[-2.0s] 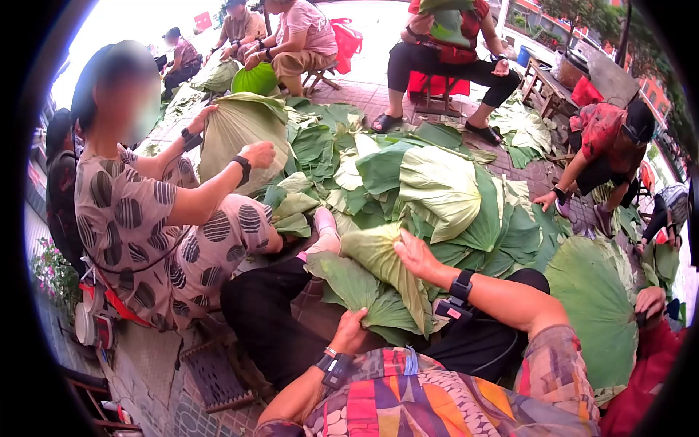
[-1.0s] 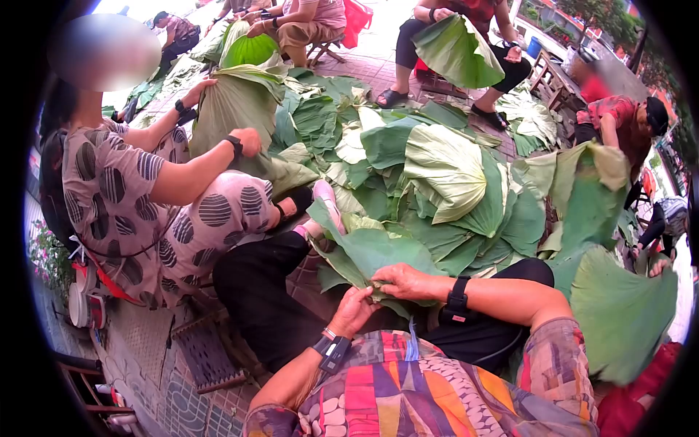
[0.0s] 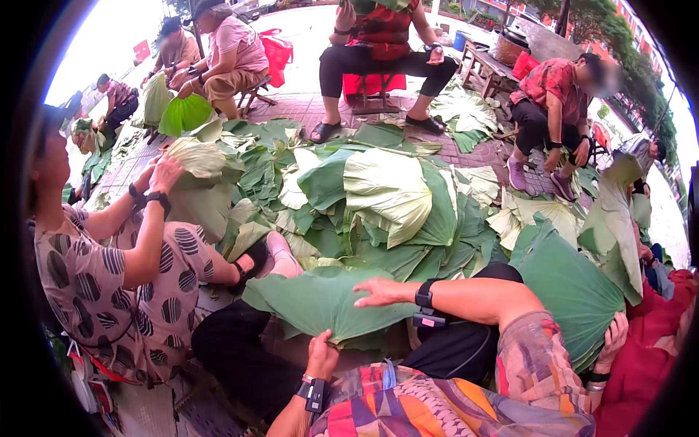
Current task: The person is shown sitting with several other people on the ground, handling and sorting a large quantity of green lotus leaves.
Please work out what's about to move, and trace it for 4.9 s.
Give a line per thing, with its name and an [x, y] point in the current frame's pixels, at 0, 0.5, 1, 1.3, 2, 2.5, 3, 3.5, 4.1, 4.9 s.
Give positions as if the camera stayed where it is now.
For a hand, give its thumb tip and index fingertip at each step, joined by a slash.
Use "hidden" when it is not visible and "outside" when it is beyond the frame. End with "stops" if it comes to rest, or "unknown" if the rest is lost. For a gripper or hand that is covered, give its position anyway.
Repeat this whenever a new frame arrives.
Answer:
stack of lotus leaves: [328, 310] [334, 303] [335, 305] [329, 308] [321, 314] [337, 315] [339, 310] [340, 308] [332, 309] [307, 307]
blue-green lotus leaf: [325, 302] [335, 296] [335, 298] [329, 303] [370, 316] [396, 324] [392, 327] [393, 324] [393, 324] hidden
light green lotus leaf with pale underside: [388, 193] [388, 193] [380, 188] [337, 184] [310, 294] [323, 301] [325, 300] [326, 298] [324, 296] hidden
green fan-shaped lotus leaf: [440, 210] [440, 210] [440, 210] [440, 210] [440, 210] [440, 210] [440, 210] [406, 200] [351, 183] [301, 290]
right hand: [360, 302]/[357, 287] [419, 204]/[428, 208] [409, 184]/[409, 171] [355, 252]/[331, 239] [364, 325]/[345, 320] [388, 272]/[374, 255] [455, 222]/[454, 212] [445, 233]/[443, 224] [381, 166]/[381, 161] [343, 320]/[340, 314]

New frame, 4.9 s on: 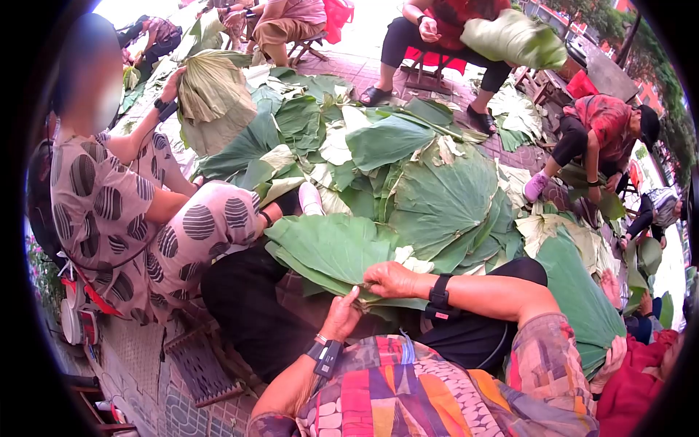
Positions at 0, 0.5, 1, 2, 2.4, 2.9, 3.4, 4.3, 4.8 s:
stack of lotus leaves: [336, 267] [341, 265] [351, 269] [355, 267] [361, 266] [362, 268] [364, 267] [357, 265] [357, 269]
green fan-shaped lotus leaf: [333, 248] [336, 252] [340, 255] [349, 255] [350, 251] [351, 254] [353, 253] [349, 254] hidden
large lotus leaf with ragged brown edges: [442, 204] [442, 204] [442, 204] [442, 204] [442, 204] [442, 204] [452, 185] [393, 165] [362, 251]
left hand: [356, 285]/[363, 282] [355, 290]/[358, 288] [353, 292]/[352, 287] [347, 289]/[351, 285] [350, 291]/[351, 287] [348, 293]/[351, 289] [349, 292]/[352, 288] [353, 289]/[355, 286] [350, 282]/[358, 284]
right hand: [372, 286]/[369, 280] [372, 301]/[371, 293] [409, 281]/[405, 275] [418, 284]/[414, 282] [464, 227]/[468, 223] [466, 212]/[470, 216] [474, 203]/[477, 195] [392, 210]/[398, 207] [359, 290]/[359, 282]

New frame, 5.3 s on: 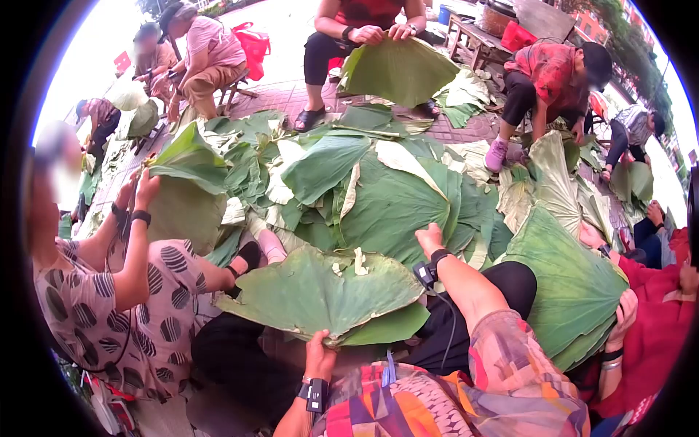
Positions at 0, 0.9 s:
right hand: [415, 231]/[419, 225] [422, 192]/[420, 177]

